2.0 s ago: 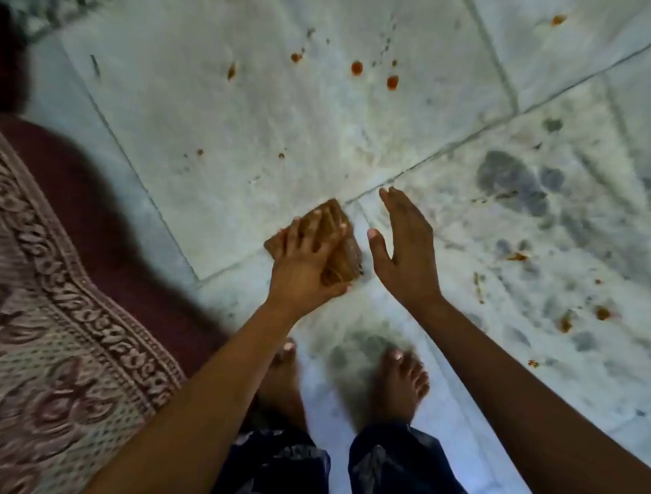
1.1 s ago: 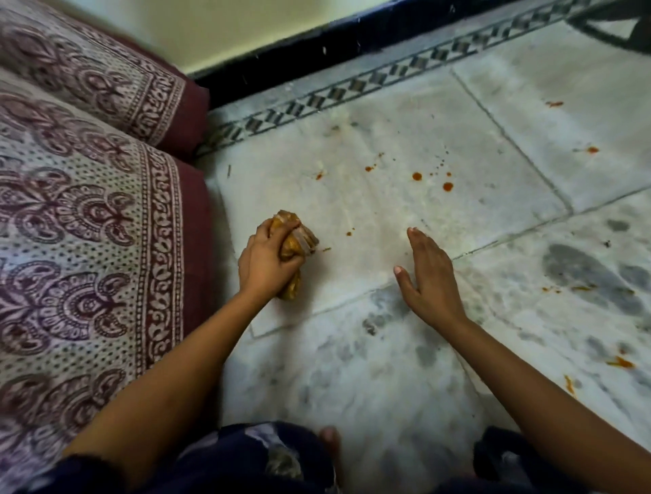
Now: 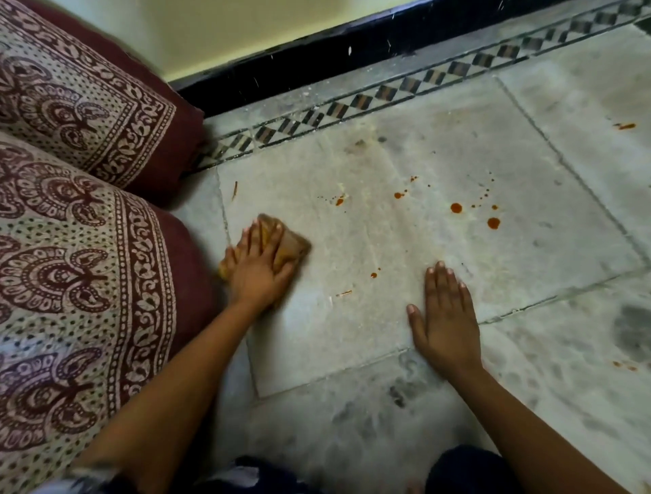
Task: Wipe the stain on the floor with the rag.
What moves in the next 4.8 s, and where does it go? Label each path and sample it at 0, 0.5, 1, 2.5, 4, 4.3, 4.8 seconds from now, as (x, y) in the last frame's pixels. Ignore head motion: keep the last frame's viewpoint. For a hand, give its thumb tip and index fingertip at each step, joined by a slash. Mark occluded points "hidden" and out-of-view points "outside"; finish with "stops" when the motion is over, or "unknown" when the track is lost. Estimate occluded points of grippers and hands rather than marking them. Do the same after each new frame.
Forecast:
brown-orange patterned rag: (269, 251) (283, 249) (287, 294) (366, 284) (337, 224) (298, 178) (302, 174)
left hand: (294, 260)/(278, 225) (306, 265)/(294, 226) (301, 304)/(299, 262) (376, 315)/(394, 277) (357, 249)/(365, 216) (331, 186)/(321, 162) (335, 179)/(324, 160)
right hand: (413, 303)/(433, 269) (414, 303)/(434, 270) (413, 303)/(435, 269) (434, 299)/(451, 266) (395, 261)/(406, 229) stops

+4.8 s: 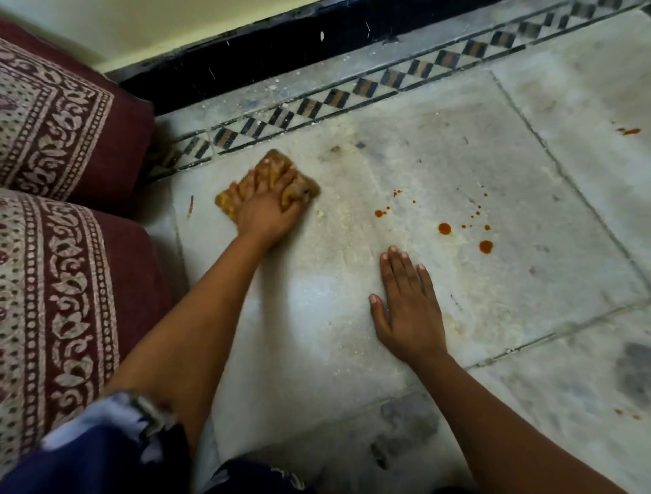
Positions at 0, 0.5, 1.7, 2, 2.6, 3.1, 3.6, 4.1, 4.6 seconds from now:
brown-orange patterned rag: (267, 189) (270, 194) (372, 177) (365, 207) (389, 189) (455, 204) (455, 204) (456, 195) (477, 250)
left hand: (307, 196)/(294, 170) (306, 198)/(285, 162) (409, 186)/(400, 160) (396, 240)/(405, 209) (412, 209)/(410, 160) (473, 229)/(481, 198) (468, 211)/(469, 165) (473, 198)/(475, 162) (501, 272)/(507, 244)
right hand: (375, 293)/(387, 254) (375, 292)/(388, 254) (504, 287)/(548, 265) (506, 286)/(550, 264) (505, 286)/(549, 265) (505, 287)/(547, 265) (506, 286)/(548, 265) (506, 286)/(553, 265) (523, 287)/(562, 269)

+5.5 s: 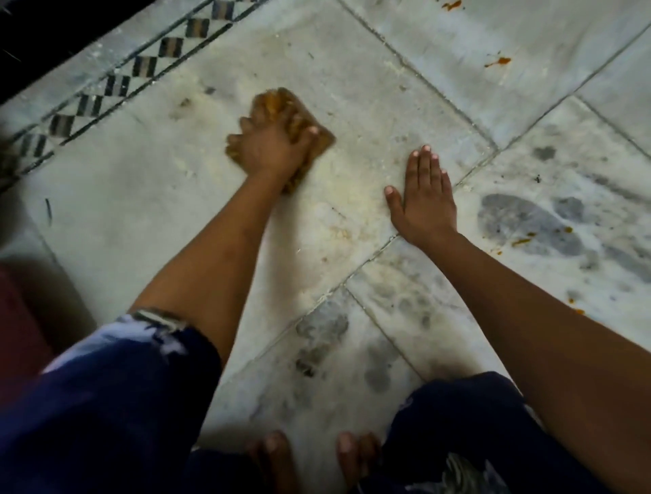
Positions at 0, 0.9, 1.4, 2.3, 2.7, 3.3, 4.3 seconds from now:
brown-orange patterned rag: (280, 135) (298, 239) (341, 134) (393, 8) outside outside (455, 1)
left hand: (315, 129)/(293, 110) (323, 259)/(316, 218) (372, 132)/(358, 109) outside outside outside (487, 22)/outside
right hand: (391, 185)/(419, 149) (394, 185)/(418, 149) (415, 186)/(438, 152) (517, 71)/(530, 27) (581, 57)/(584, 8) (551, 28)/(583, 5) (529, 57)/(560, 48)

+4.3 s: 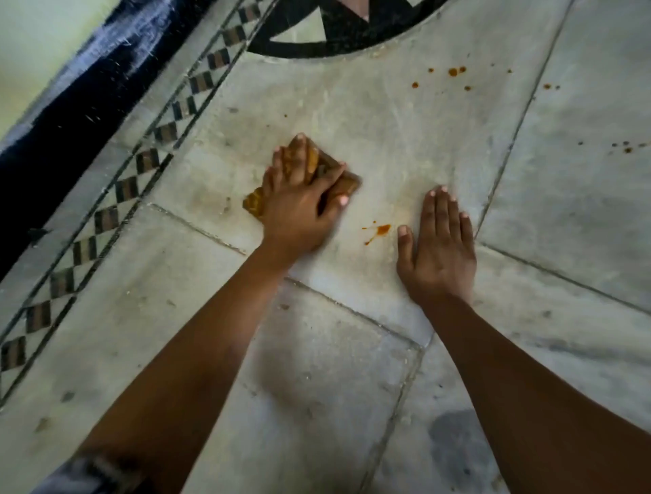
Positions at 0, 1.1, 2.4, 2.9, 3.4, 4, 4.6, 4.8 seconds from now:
brown-orange patterned rag: (302, 183) (277, 152) (320, 132) (385, 65) (404, 58) (451, 51) (496, 89) (481, 105)
left hand: (344, 194)/(338, 162) (291, 161)/(285, 132) (353, 119)/(346, 105) (424, 45)/(408, 45) (438, 53)/(430, 42) (489, 41)/(481, 34) (518, 98)/(532, 81) (483, 112)/(506, 105)
right hand: (405, 225)/(436, 190) (404, 225)/(435, 191) (487, 188)/(524, 155) (489, 187)/(528, 152) (487, 189)/(524, 157) stops

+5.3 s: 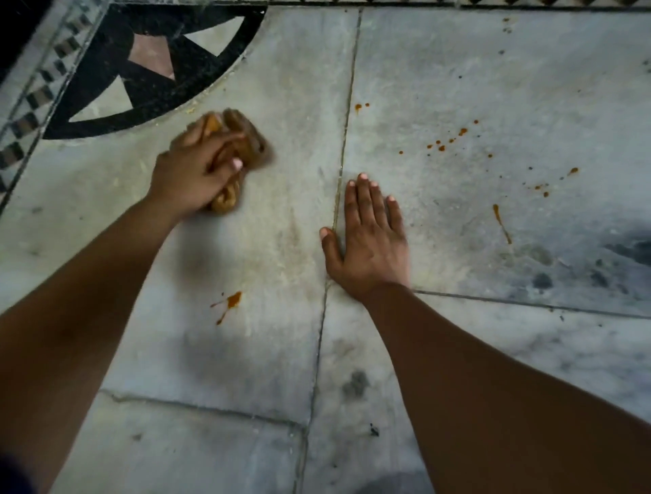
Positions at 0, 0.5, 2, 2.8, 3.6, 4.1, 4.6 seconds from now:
brown-orange patterned rag: (221, 156) (181, 211) (229, 330) (119, 327) (208, 401) hidden hidden
left hand: (241, 155)/(238, 127) (204, 210)/(205, 183) (264, 352)/(265, 302) (138, 329)/(142, 299) (218, 379)/(239, 353) unknown
right hand: (327, 227)/(354, 179) (330, 225)/(355, 180) (308, 272)/(329, 222) (308, 272)/(329, 223) (333, 331)/(352, 274) unknown

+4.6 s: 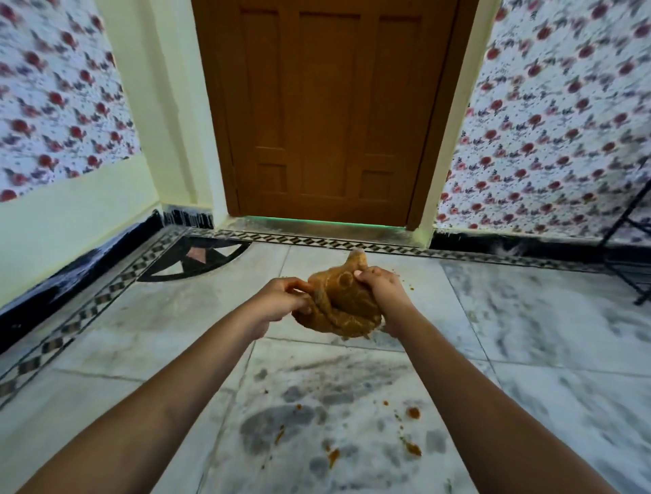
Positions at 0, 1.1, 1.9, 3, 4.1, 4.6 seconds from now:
brown-orange patterned rag: (338, 298) (289, 332) (326, 287) (298, 306) (262, 295) (283, 291)
left hand: (311, 304)/(318, 291) (289, 287)/(276, 282) (322, 258)/(315, 260) (295, 289)/(291, 292) (263, 285)/(260, 276) (306, 301)/(294, 291)
right hand: (354, 271)/(352, 276) (327, 291)/(317, 304) (380, 272)/(329, 278) (355, 317)/(349, 323) (336, 314)/(350, 302) (349, 303)/(369, 292)

